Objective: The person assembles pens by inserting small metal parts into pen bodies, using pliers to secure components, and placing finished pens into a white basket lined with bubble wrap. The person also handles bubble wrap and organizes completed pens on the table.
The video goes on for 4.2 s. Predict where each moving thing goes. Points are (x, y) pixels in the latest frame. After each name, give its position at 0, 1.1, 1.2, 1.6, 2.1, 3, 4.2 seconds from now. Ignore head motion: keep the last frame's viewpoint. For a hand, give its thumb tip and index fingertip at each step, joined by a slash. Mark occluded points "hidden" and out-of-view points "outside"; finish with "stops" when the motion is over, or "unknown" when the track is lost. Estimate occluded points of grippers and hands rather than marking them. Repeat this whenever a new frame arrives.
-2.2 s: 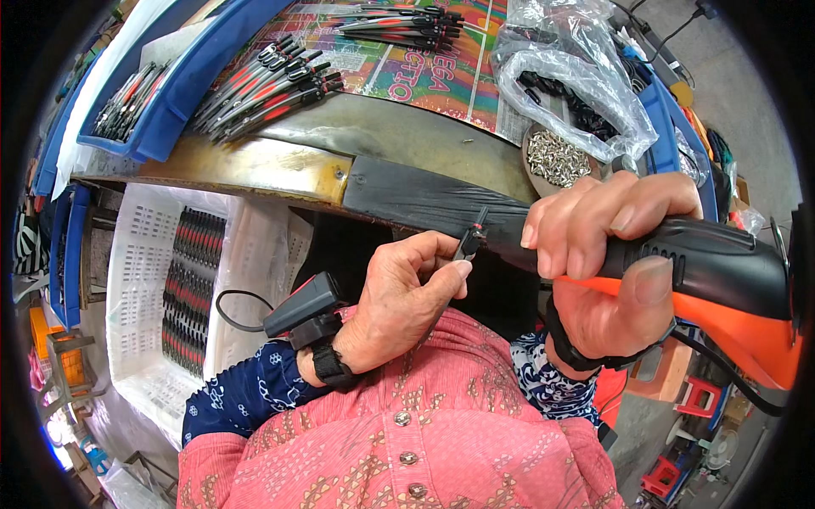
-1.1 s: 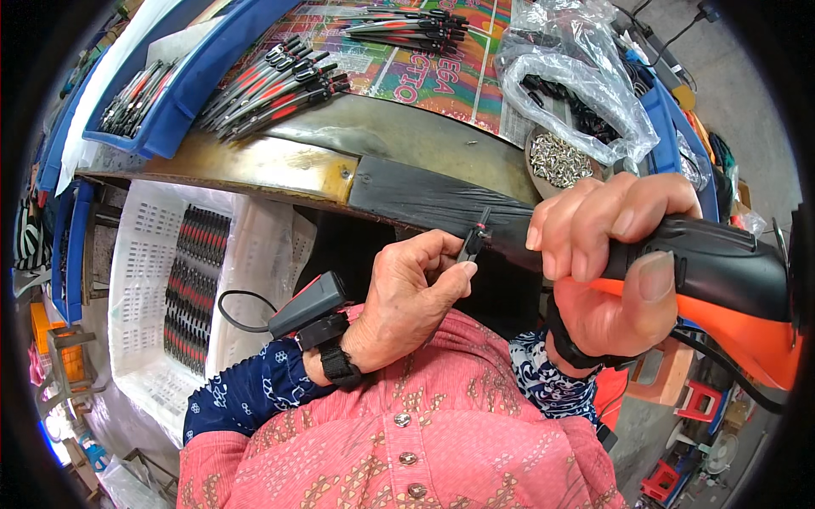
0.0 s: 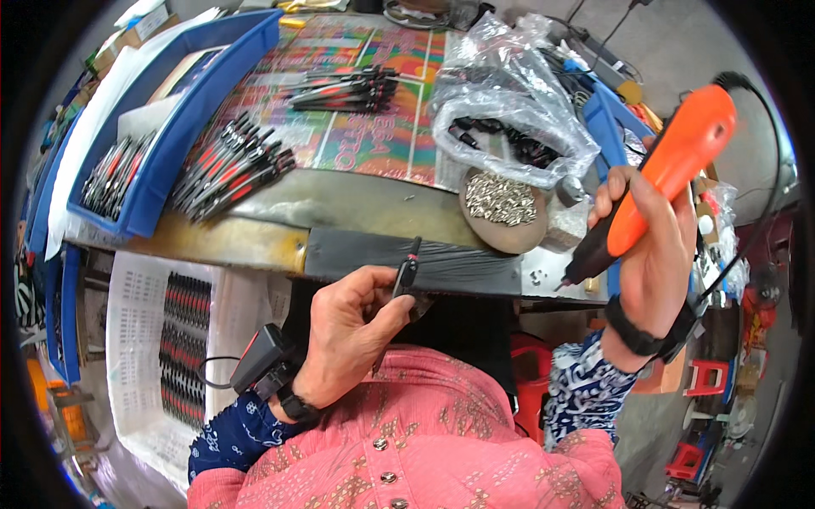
orange and black electric screwdriver: (651, 182) (532, 88) (533, 92) (539, 101) stops
left hand: (405, 299)/(407, 283) (405, 302)/(407, 286) (406, 300)/(408, 284) (403, 290)/(404, 272) (411, 295)/(403, 264) (406, 290)/(402, 258) (394, 290)/(400, 254)
right hand: (635, 171)/(634, 143) (530, 107)/(541, 90) (532, 112)/(539, 97) (487, 186)/(488, 153) (431, 266)/(430, 253) (431, 272)/(434, 258) (425, 275)/(426, 266)

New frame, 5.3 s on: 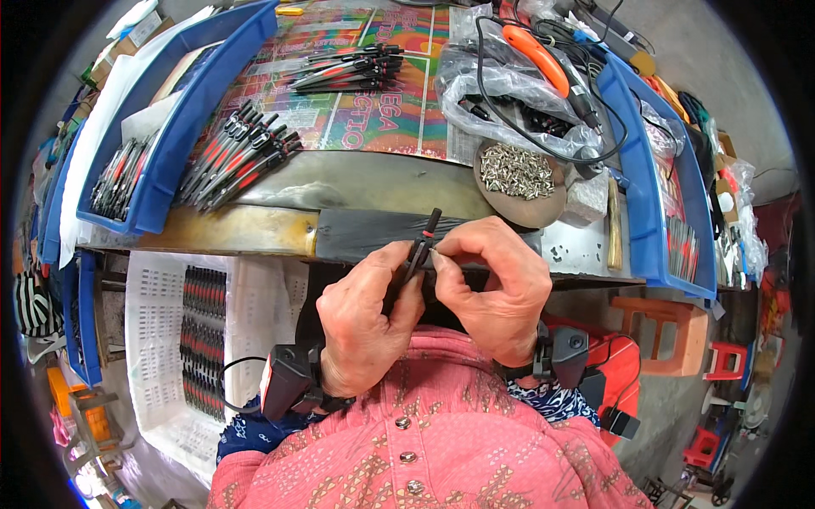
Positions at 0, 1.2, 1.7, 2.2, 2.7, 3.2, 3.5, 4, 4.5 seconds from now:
right hand: (448, 259)/(447, 246) (438, 266)/(446, 254) (442, 264)/(447, 254) (435, 267)/(446, 251) (455, 262)/(457, 248) (436, 255)/(446, 240) (432, 251)/(445, 240) (434, 259)/(444, 245) (430, 260)/(447, 250)

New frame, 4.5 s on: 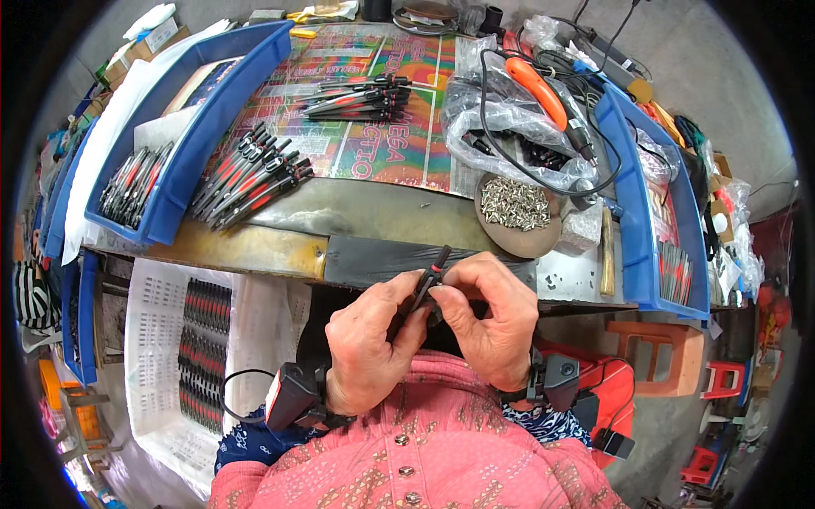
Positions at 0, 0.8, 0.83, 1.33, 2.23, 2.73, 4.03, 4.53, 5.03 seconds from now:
left hand: (418, 306)/(419, 272) (417, 302)/(414, 264) (417, 302)/(413, 263) (413, 296)/(410, 265) (410, 305)/(409, 278) (398, 313)/(395, 284) (405, 309)/(405, 282) stops
right hand: (432, 287)/(448, 278) (438, 276)/(433, 275) (438, 275)/(434, 275) (434, 276)/(435, 270) (434, 285)/(442, 276) (434, 296)/(438, 288) (426, 290)/(428, 280) (439, 292)/(441, 287) (444, 300)/(446, 293)

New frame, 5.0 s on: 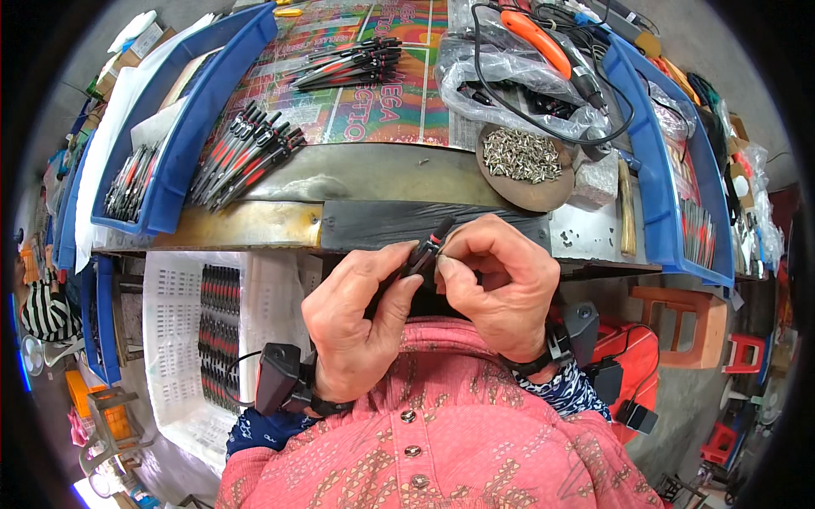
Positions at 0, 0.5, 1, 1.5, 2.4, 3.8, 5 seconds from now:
black and red pen-like drawing compass: (418, 262) (410, 254) (416, 259) (403, 303) (391, 233) (400, 275) (402, 259)
left hand: (410, 277)/(405, 248) (404, 273)/(397, 240) (409, 277)/(406, 235) (395, 297)/(415, 249) (403, 261)/(400, 247) (402, 282)/(400, 265) (406, 271)/(403, 249)
right hand: (447, 260)/(448, 253) (429, 254)/(436, 234) (434, 251)/(437, 242) (448, 253)/(443, 249) (419, 299)/(413, 291) (437, 273)/(431, 265) (418, 258)/(426, 240)

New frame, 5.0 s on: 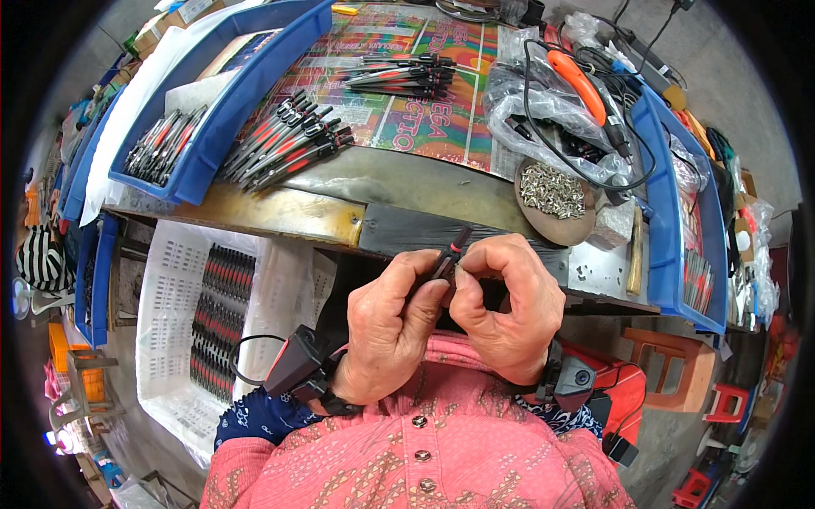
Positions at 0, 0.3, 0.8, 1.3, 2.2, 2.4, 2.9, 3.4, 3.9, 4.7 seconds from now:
black and red pen-like drawing compass: (442, 270) (438, 271) (440, 272) (448, 277) (419, 262) (432, 262) (437, 263) (441, 269) (438, 264) (436, 284)
left hand: (442, 282)/(441, 261) (438, 283)/(434, 259) (439, 282)/(435, 259) (445, 284)/(442, 262) (418, 268)/(425, 250) (427, 272)/(433, 250) (434, 279)/(437, 250) (434, 279)/(437, 251) (436, 279)/(438, 251) (429, 298)/(446, 244)
right hand: (458, 272)/(473, 256) (456, 276)/(470, 259) (461, 275)/(474, 266) (463, 284)/(475, 270) (481, 273)/(490, 254) (458, 271)/(473, 253) (454, 260)/(465, 252) (456, 266)/(462, 258) (464, 265)/(467, 248) (469, 268)/(475, 262)

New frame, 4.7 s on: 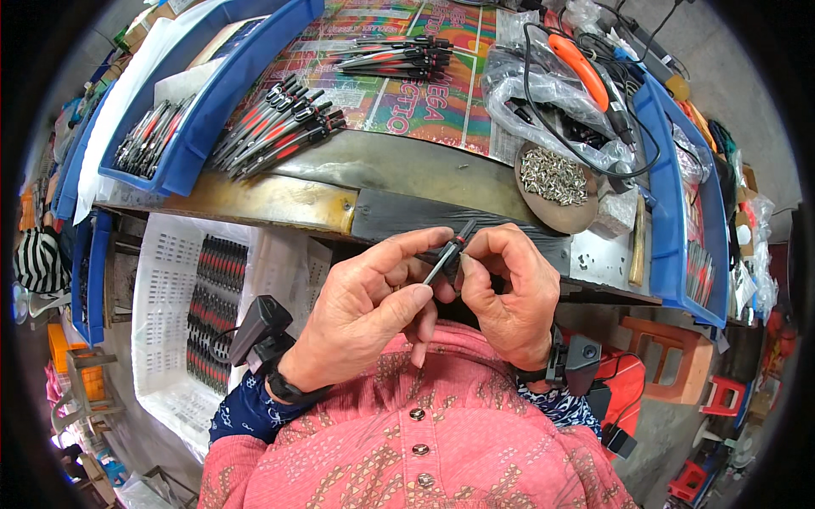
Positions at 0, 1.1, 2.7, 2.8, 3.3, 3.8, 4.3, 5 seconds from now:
black and red pen-like drawing compass: (433, 274) (437, 265) (403, 256) (402, 255) (417, 252) (420, 296) (436, 295) (435, 200)
left hand: (425, 288)/(443, 230) (430, 276)/(439, 248) (401, 267)/(406, 228) (400, 267)/(404, 226) (416, 266)/(420, 229) (405, 298)/(435, 239) (454, 307)/(445, 240) (444, 228)/(425, 164)
right hand: (467, 256)/(474, 250) (456, 262)/(463, 252) (414, 239)/(426, 239) (410, 240)/(425, 239) (424, 239)/(438, 237) (443, 243)/(456, 243) (450, 248)/(455, 253) (430, 271)/(444, 263)

